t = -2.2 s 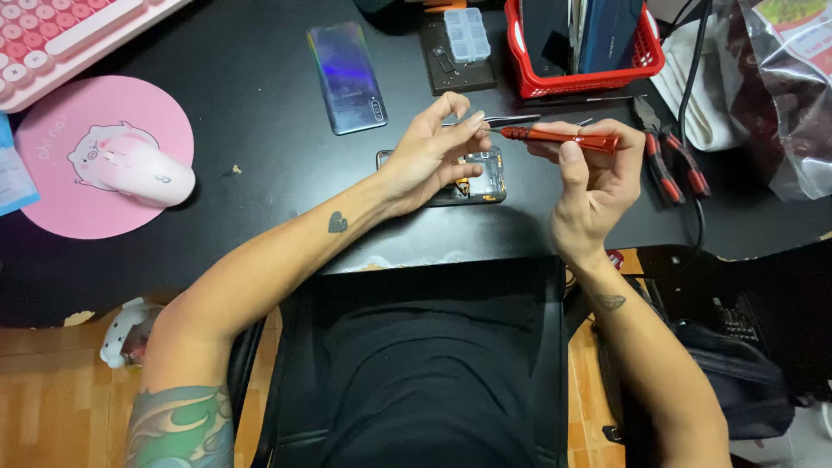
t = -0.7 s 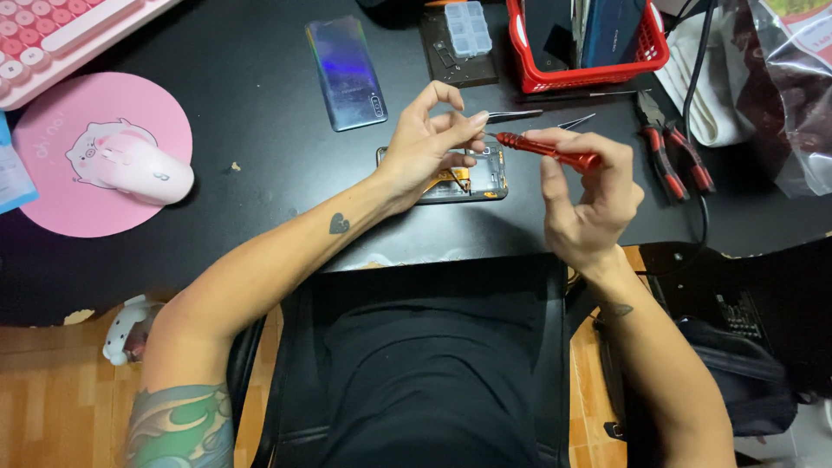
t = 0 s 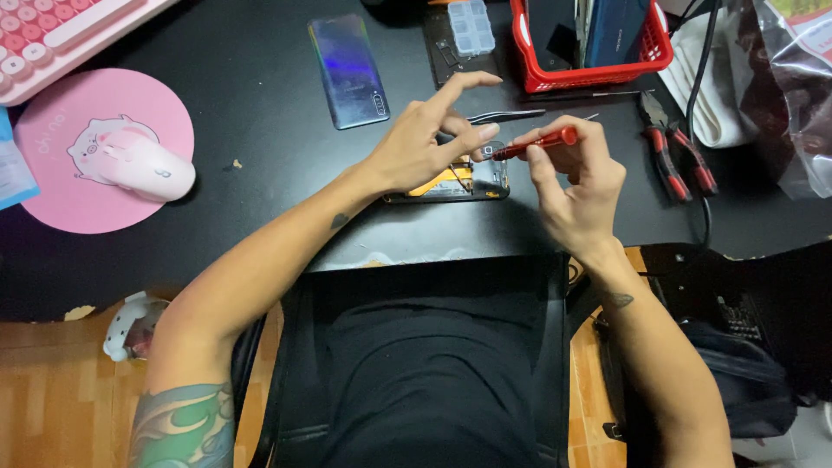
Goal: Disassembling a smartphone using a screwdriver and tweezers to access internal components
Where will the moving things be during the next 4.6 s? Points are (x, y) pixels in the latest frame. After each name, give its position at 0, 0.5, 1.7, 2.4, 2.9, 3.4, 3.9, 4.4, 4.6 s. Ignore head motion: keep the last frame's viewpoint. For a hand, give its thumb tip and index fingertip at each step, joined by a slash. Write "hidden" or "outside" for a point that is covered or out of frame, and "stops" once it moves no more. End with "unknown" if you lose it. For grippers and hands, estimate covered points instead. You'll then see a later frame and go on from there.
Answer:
red precision screwdriver: (533, 144) (522, 139) (497, 125) (499, 126) (493, 127) (501, 131) (492, 131) stops
left hand: (496, 134)/(499, 86) (488, 154)/(498, 86) (468, 189)/(505, 95) (474, 203)/(499, 74) (479, 206)/(493, 63) stops
right hand: (533, 146)/(547, 132) (518, 143)/(529, 131) (497, 125)/(506, 97) (476, 146)/(514, 100) (477, 156)/(506, 99) (478, 155)/(519, 104) (482, 159)/(506, 102) (475, 158)/(509, 108) (479, 162)/(504, 102)

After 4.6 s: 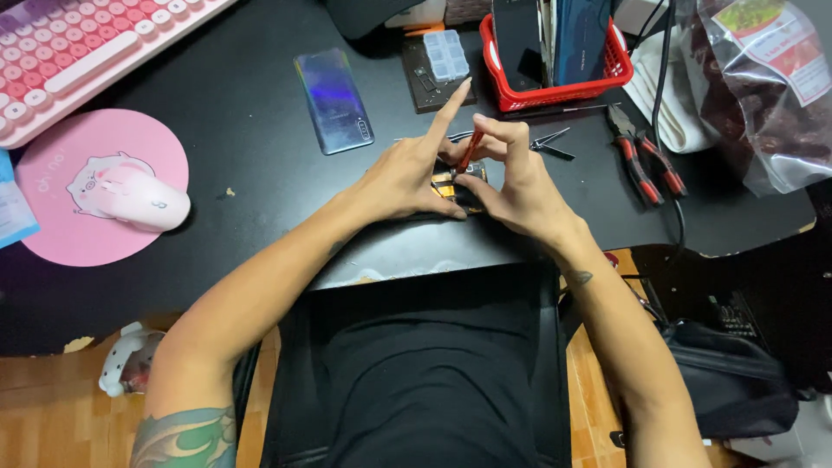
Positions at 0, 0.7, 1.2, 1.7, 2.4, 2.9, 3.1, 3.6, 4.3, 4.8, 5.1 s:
red precision screwdriver: (469, 149) (475, 151) (477, 148) (472, 58) (466, 55) (467, 57) (465, 59) (463, 62) (494, 55) (521, 87) (518, 94)
left hand: (464, 218)/(464, 85) (467, 221)/(466, 88) (466, 219)/(464, 85) (378, 61)/(366, 36) (382, 68)/(381, 54) (393, 80)/(395, 73) (398, 86)/(399, 74) (406, 102)/(408, 70) (436, 93)/(436, 61) (423, 88)/(435, 58) (424, 85)/(434, 64)
right hand: (460, 178)/(478, 122) (454, 176)/(488, 126) (456, 175)/(489, 121) (464, 62)/(487, 34) (459, 61)/(483, 34) (460, 61)/(483, 35) (460, 62)/(481, 36) (458, 64)/(478, 40) (490, 55)/(520, 32) (516, 84)/(552, 63) (515, 89)/(550, 70)

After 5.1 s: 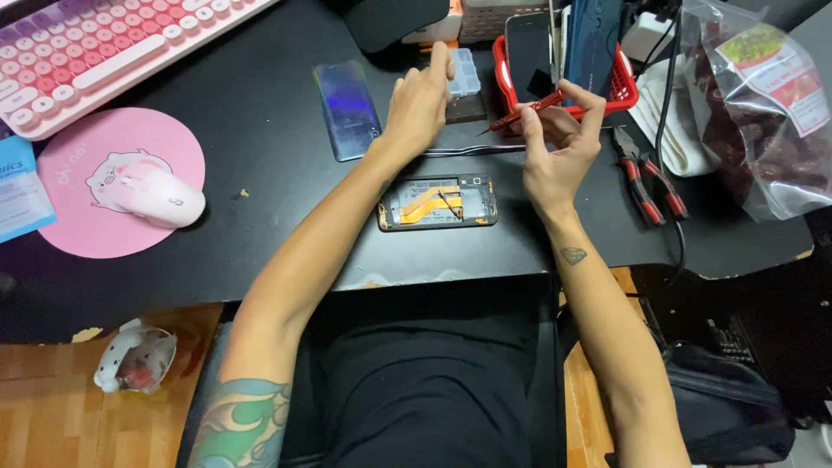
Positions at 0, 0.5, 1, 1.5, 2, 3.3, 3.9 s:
red precision screwdriver: (528, 110) (524, 111) (523, 112) (527, 112) (532, 138) (520, 146) (521, 151)
left hand: (436, 97)/(447, 78) (427, 89)/(452, 78) (420, 102)/(446, 92) (449, 135)/(464, 132) (475, 179)/(457, 161) (467, 186)/(466, 146) (488, 186)/(483, 162)
right hand: (524, 106)/(559, 89) (518, 107)/(553, 91) (516, 109)/(550, 90) (530, 107)/(564, 89) (540, 133)/(574, 108) (519, 143)/(556, 113) (520, 149)/(545, 120)

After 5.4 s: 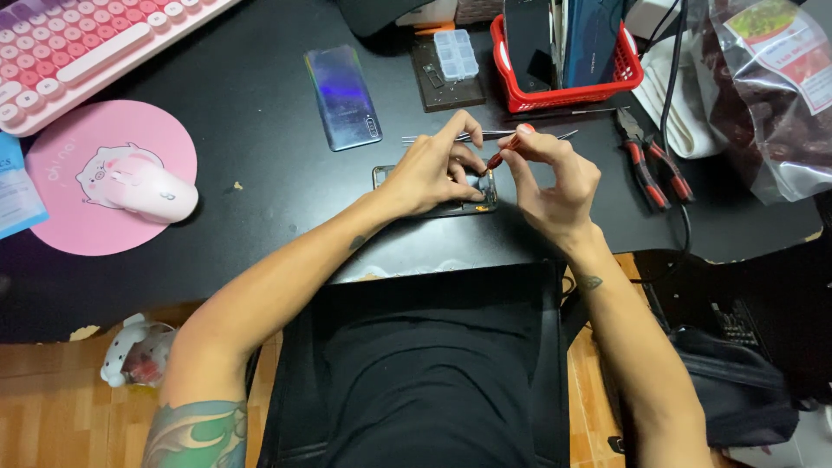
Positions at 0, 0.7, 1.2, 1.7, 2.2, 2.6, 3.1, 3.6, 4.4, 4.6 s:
red precision screwdriver: (507, 147) (509, 149) (511, 146) (505, 141) (516, 138) (530, 132) (556, 122) (568, 112) stops
left hand: (478, 205)/(482, 149) (477, 206)/(484, 142) (475, 205)/(484, 147) (478, 206)/(479, 138) (479, 205)/(479, 148) (478, 204)/(475, 149) (497, 182)/(489, 150) (493, 145)/(463, 125) (491, 160)/(474, 129) (490, 161)/(475, 137)
right hand: (503, 145)/(516, 125) (512, 144)/(528, 121) (506, 142)/(530, 117) (492, 156)/(518, 112) (491, 154)/(537, 106) (511, 142)/(565, 93) (544, 114)/(593, 88) (555, 107)/(613, 92) (550, 107)/(607, 82) (547, 109)/(604, 83)

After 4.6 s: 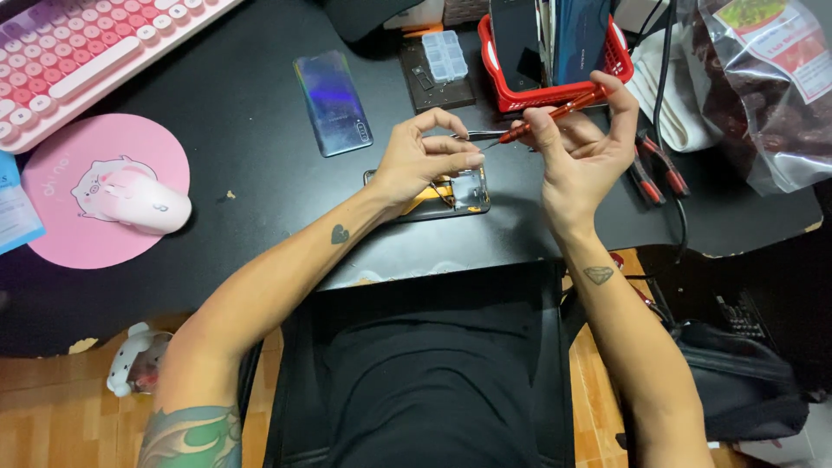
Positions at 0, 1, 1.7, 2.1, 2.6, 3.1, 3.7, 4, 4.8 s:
red precision screwdriver: (551, 114) (518, 152) (509, 159) (513, 155) (509, 161) stops
left hand: (480, 163)/(463, 139) (499, 198)/(497, 172) (490, 200)/(492, 162) (485, 193)/(491, 156) (477, 218)/(495, 158) (455, 184)/(464, 125) (463, 211)/(461, 133) stops
right hand: (533, 109)/(588, 81) (502, 154)/(536, 107) (496, 159)/(519, 123) (499, 154)/(530, 114) (494, 161)/(521, 125) (486, 176)/(503, 125) (489, 181)/(515, 126) (492, 181)/(519, 122) (487, 183)/(514, 129)

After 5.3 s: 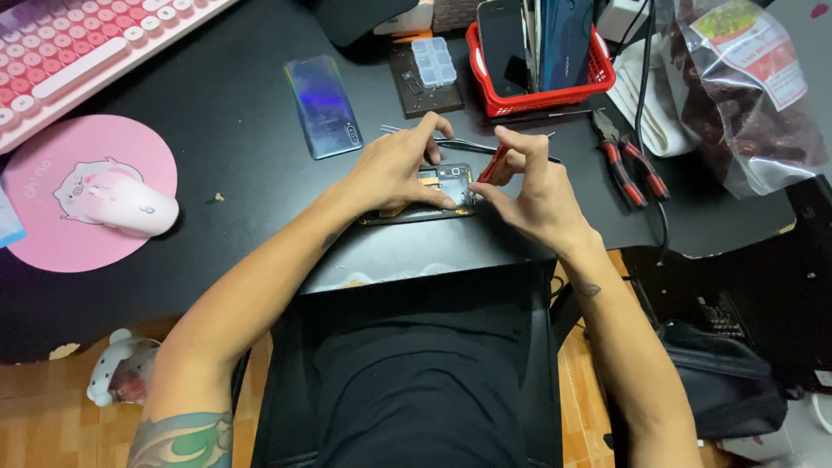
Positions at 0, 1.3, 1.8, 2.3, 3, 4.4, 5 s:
red precision screwdriver: (493, 165) (496, 167) (495, 164) (494, 165) (495, 161) (493, 165) (551, 126)
left hand: (450, 214)/(448, 139) (452, 211)/(449, 158) (452, 211)/(448, 156) (451, 212)/(445, 157) (451, 210)/(440, 162) (450, 210)/(428, 177) (409, 92)/(417, 56)
right hand: (478, 187)/(499, 134) (481, 186)/(503, 139) (475, 190)/(501, 135) (481, 185)/(500, 133) (480, 185)/(501, 131) (482, 187)/(500, 137) (526, 130)/(587, 92)

